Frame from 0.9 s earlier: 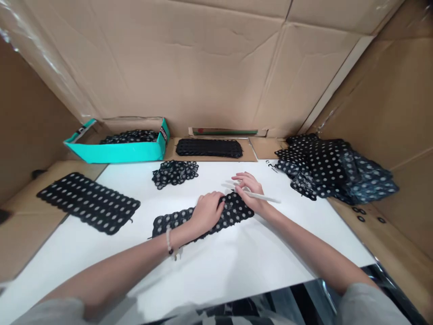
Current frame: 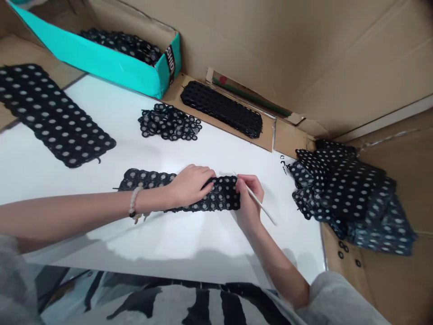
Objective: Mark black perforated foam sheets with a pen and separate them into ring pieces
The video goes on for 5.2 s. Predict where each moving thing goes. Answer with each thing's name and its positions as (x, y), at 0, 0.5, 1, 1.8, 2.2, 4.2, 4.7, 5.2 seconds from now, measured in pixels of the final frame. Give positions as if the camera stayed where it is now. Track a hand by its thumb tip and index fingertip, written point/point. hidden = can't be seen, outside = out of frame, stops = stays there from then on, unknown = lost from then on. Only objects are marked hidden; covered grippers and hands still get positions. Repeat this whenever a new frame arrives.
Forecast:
white pen: (258, 202) (273, 189) (263, 186) (253, 190) (249, 189) (250, 201) (250, 201) (248, 197)
left hand: (214, 183)/(214, 184) (210, 187)/(215, 183) (215, 198)/(219, 183) (215, 199)/(203, 192) (207, 186)/(205, 182) (208, 184)/(216, 176) (208, 197)/(213, 188) (215, 197)/(203, 194)
right hand: (239, 179)/(237, 180) (263, 171)/(256, 174) (250, 174)/(248, 170) (225, 189)/(229, 186) (220, 191)/(225, 187) unknown

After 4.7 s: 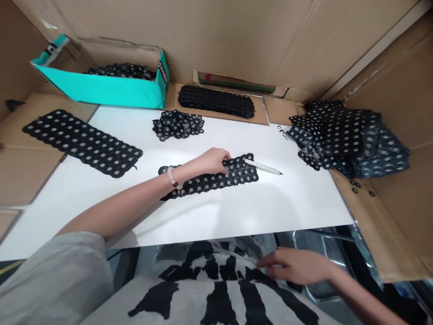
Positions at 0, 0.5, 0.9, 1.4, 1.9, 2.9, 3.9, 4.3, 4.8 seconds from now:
white pen: (263, 167) (259, 164) (286, 126) (257, 157) (259, 155) (261, 156) (259, 157) (260, 158) (256, 163)
left hand: (227, 172)/(229, 164) (234, 168)/(222, 169) (234, 163)/(231, 164) (224, 161)/(223, 162) (226, 157)/(226, 158) (228, 168)/(227, 161) (227, 166)/(229, 153) stops
right hand: (264, 271)/(254, 270) (260, 169)/(258, 167) (261, 130)/(263, 131) (238, 154)/(235, 152) (239, 153)/(238, 156) (239, 156)/(243, 162) (239, 158)/(242, 163) stops

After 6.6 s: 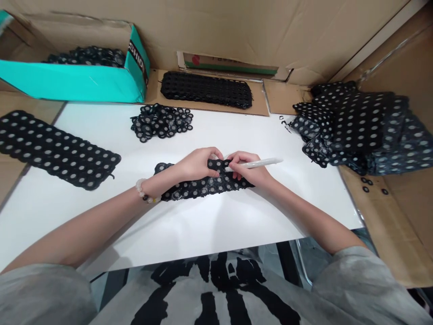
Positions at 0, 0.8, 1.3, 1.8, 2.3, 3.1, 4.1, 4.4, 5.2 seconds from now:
white pen: (256, 163) (262, 156) (257, 161) (255, 171) (258, 167) (258, 165) (263, 156) (252, 140) (250, 137)
black perforated foam sheet: (208, 181) (217, 179) (217, 180) (217, 179) (215, 180) (215, 179) (221, 172) (226, 157) (223, 155)
left hand: (218, 174)/(221, 161) (221, 166)/(219, 166) (220, 166)/(220, 165) (223, 165)/(221, 169) (220, 177)/(221, 167) (220, 173)/(224, 157) (219, 160)/(219, 158) (220, 148)/(223, 146) (221, 143)/(220, 144)
right hand: (228, 165)/(233, 170) (235, 154)/(241, 163) (230, 157)/(233, 164) (227, 161)/(231, 167) (228, 166)/(236, 172) (230, 163)/(236, 170) (237, 157)/(244, 165) (229, 135)/(237, 143) (226, 131)/(235, 139)

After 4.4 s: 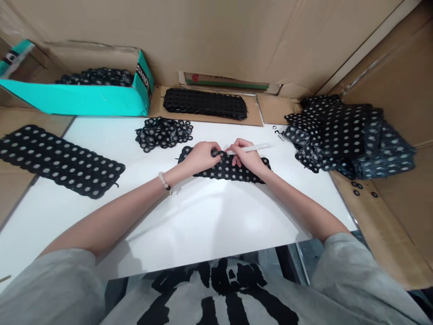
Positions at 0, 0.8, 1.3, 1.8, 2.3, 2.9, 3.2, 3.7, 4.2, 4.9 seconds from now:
right hand: (227, 144)/(235, 151) (225, 141)/(233, 148) (224, 147)/(229, 153) (225, 151)/(230, 157) (222, 152)/(227, 158) (222, 143)/(227, 151) (223, 144)/(227, 152) (221, 147)/(225, 153) (221, 150)/(226, 157) (230, 141)/(235, 151)

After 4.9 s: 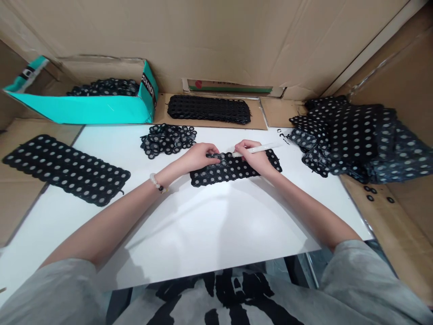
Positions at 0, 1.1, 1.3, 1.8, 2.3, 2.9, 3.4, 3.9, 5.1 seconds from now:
white pen: (256, 149) (242, 160) (245, 159) (248, 158) (242, 166) (246, 156) (243, 163) (246, 160) (248, 156)
black perforated foam sheet: (236, 168) (234, 167) (234, 167) (234, 166) (232, 166) (241, 167) (240, 167) (240, 166) (248, 168)
left hand: (220, 162)/(219, 158) (220, 161)/(217, 164) (218, 167)/(215, 161) (217, 166)/(221, 149) (219, 165)/(221, 149) (218, 162)/(215, 162) (220, 163)/(217, 165) (217, 167)/(215, 158) (218, 162)/(216, 162)
right hand: (235, 146)/(239, 156) (224, 156)/(224, 158) (225, 156)/(225, 160) (229, 159)/(229, 163) (224, 161)/(224, 165) (225, 156)/(225, 160) (224, 157)/(224, 162) (226, 160)/(227, 164) (226, 155)/(228, 160)

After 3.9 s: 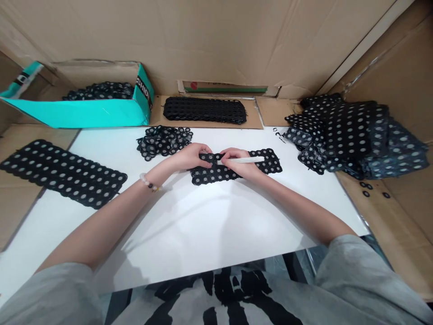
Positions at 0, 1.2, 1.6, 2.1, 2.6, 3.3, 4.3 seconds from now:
black perforated foam sheet: (236, 166) (244, 167) (243, 168) (243, 167) (243, 167) (242, 168) (254, 169)

